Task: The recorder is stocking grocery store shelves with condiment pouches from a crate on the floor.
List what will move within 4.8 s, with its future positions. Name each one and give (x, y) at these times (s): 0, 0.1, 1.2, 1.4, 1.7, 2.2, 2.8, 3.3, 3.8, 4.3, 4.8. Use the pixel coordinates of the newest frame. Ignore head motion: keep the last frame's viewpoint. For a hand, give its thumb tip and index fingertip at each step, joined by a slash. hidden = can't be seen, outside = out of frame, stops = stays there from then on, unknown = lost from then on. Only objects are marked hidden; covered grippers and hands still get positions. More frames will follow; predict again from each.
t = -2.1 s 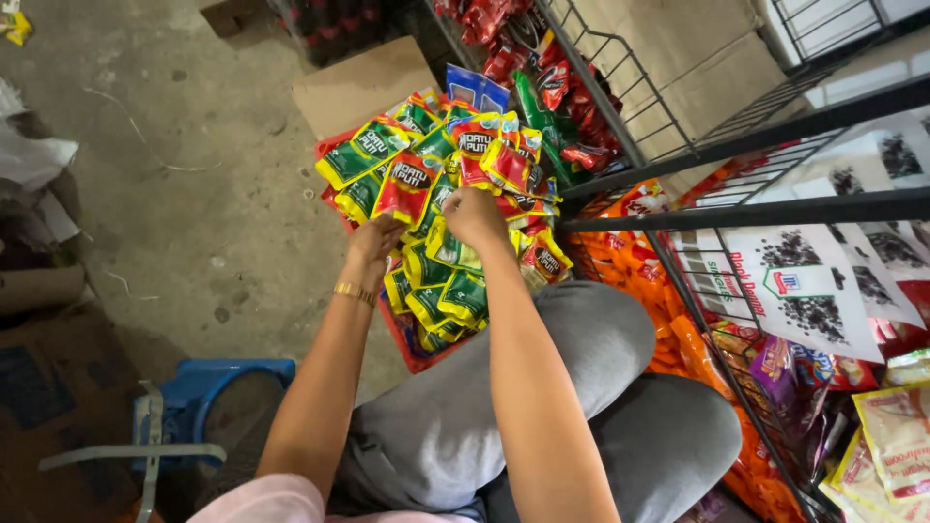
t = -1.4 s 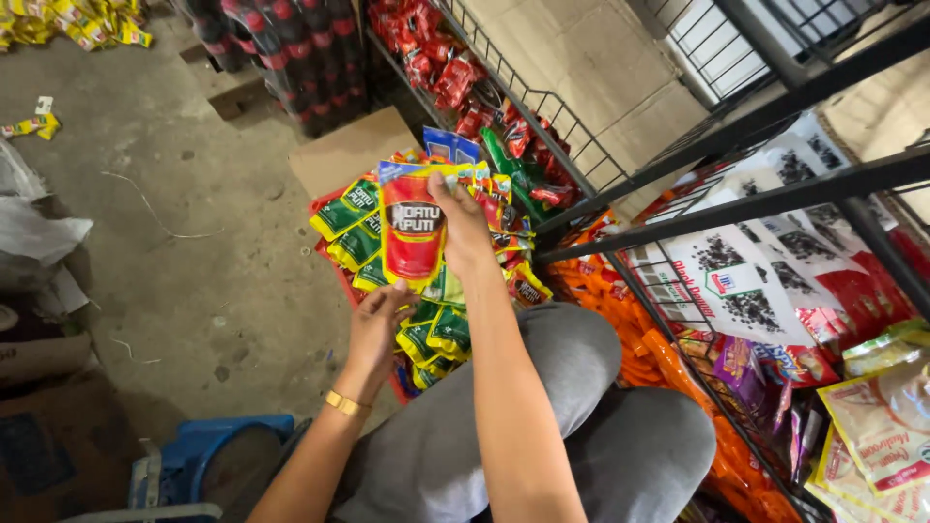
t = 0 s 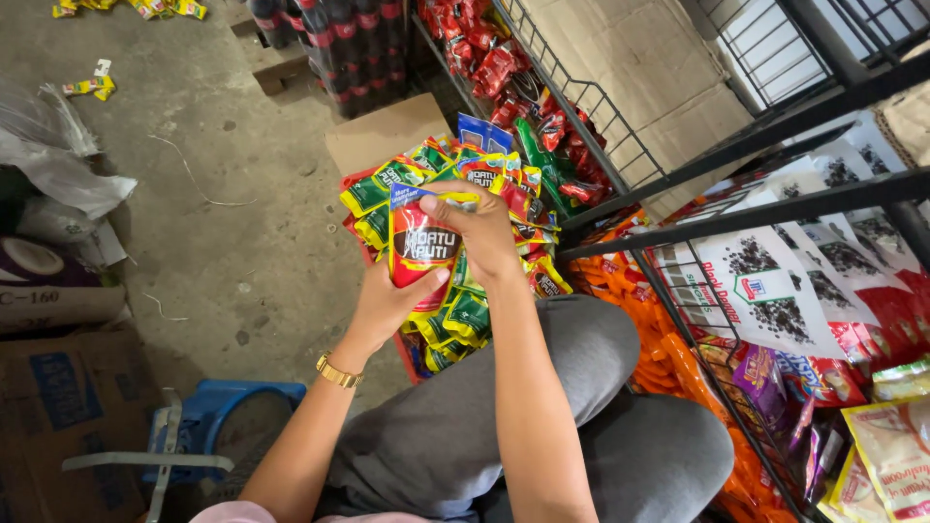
red Datu Puti soy sauce pouch: (424, 243) (426, 241) (807, 475) outside outside outside outside outside outside outside outside

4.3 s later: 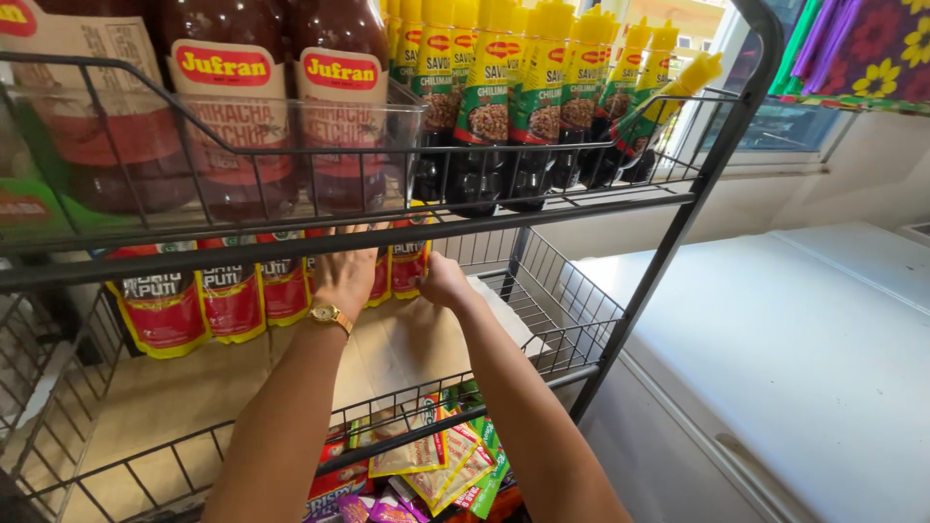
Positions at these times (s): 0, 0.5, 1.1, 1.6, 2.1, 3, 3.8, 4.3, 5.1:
left hand: (371, 238)/(375, 222) (379, 250)/(386, 230) outside/(243, 457) outside outside outside outside outside outside
right hand: (415, 281)/(424, 264) (415, 288)/(420, 279) (339, 325)/(325, 299) outside outside outside outside outside outside

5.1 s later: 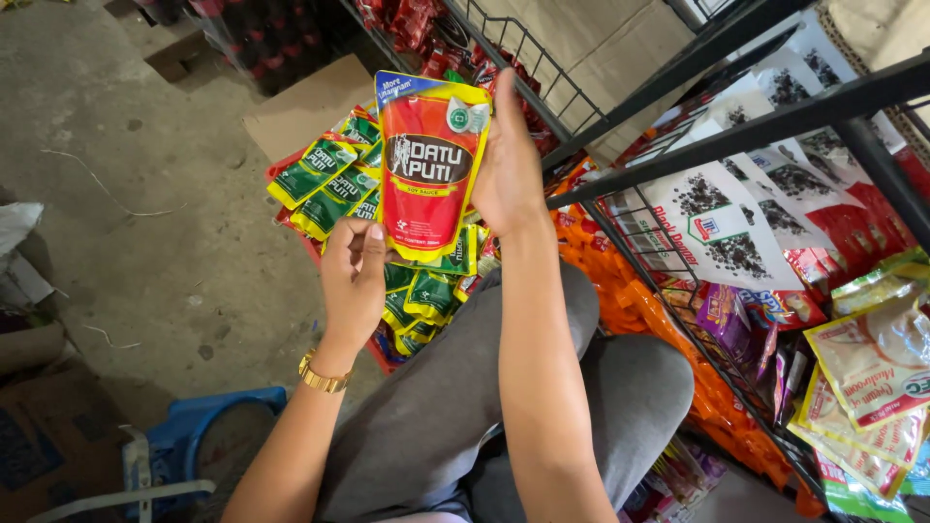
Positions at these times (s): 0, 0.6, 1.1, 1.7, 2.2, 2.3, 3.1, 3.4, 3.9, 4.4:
red Datu Puti soy sauce pouch: (427, 167) (415, 188) (411, 206) (410, 221) (406, 223) (407, 223) (420, 218) (423, 217) (434, 205) (440, 207)
left hand: (377, 226)/(382, 237) (381, 217)/(382, 195) (370, 215)/(372, 217) (445, 254)/(440, 221) (436, 251)/(432, 227) (437, 253)/(433, 228) (448, 253)/(444, 229) (448, 253)/(445, 226) (455, 260)/(456, 240) (458, 264)/(460, 243)
right hand: (504, 81)/(433, 86) (454, 101)/(409, 106) (434, 129)/(394, 142) (434, 142)/(407, 155) (422, 150)/(418, 160) (426, 152)/(424, 154) (441, 144)/(445, 146) (444, 141)/(450, 145) (463, 127)/(466, 130) (471, 130)/(475, 132)

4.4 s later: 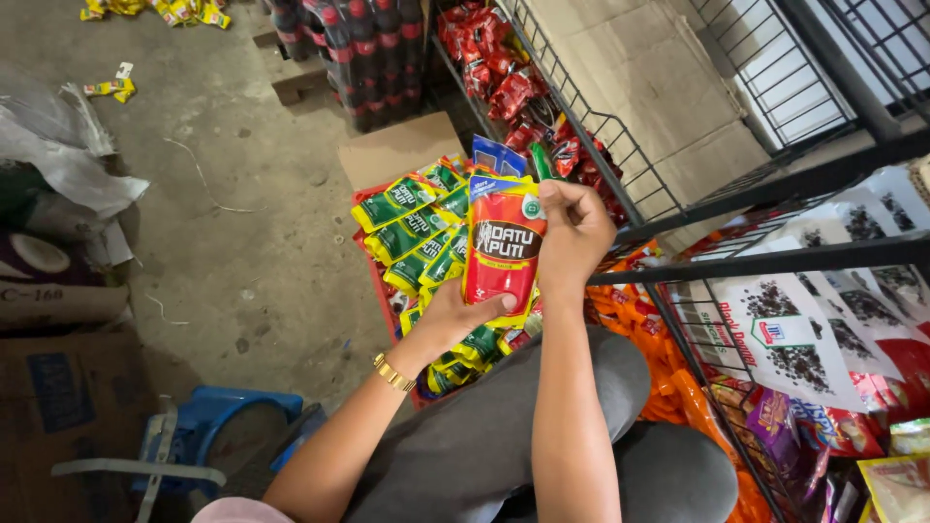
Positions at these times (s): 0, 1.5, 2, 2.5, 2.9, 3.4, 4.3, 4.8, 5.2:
red Datu Puti soy sauce pouch: (506, 247) (486, 236) (487, 220) (500, 222) (500, 220) (477, 221) stops
left hand: (512, 301)/(511, 282) (494, 289)/(494, 259) (462, 272)/(469, 269) (475, 271)/(485, 276) (476, 273)/(480, 276) (436, 251)/(461, 253) (438, 255)/(449, 250) stops
right hand: (545, 184)/(547, 186) (519, 191)/(523, 189) (512, 186)/(517, 186) (527, 180)/(532, 181) (529, 182)/(535, 181) (517, 193)/(523, 189) (528, 182)/(529, 184) stops

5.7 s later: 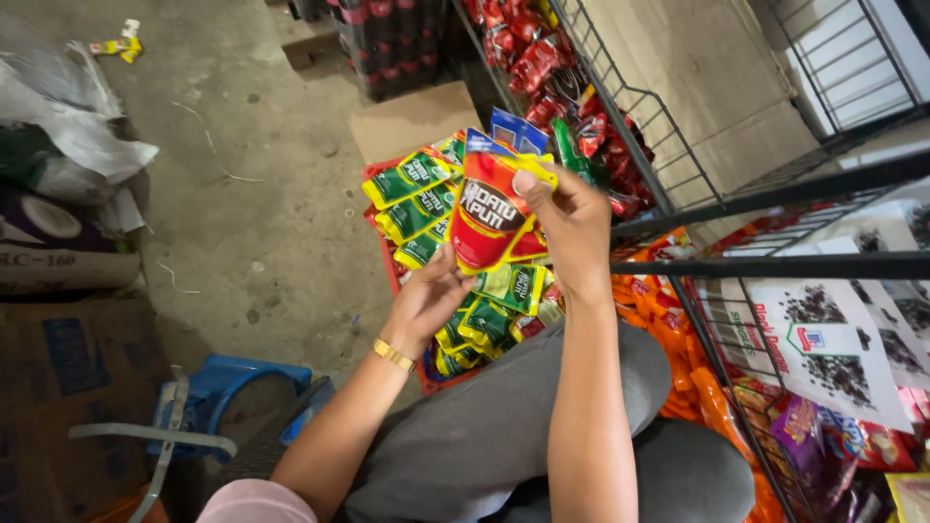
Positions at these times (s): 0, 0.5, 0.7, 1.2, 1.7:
red Datu Puti soy sauce pouch: (493, 209) (523, 209) stops
left hand: (447, 251)/(460, 237) (477, 262)/(489, 261) (476, 264)/(489, 259) (481, 260)/(492, 258) (498, 269)/(504, 268)
right hand: (527, 177)/(523, 171) (553, 168)/(551, 172) (547, 171)/(549, 176) (539, 174)/(544, 176) (551, 167)/(551, 174)

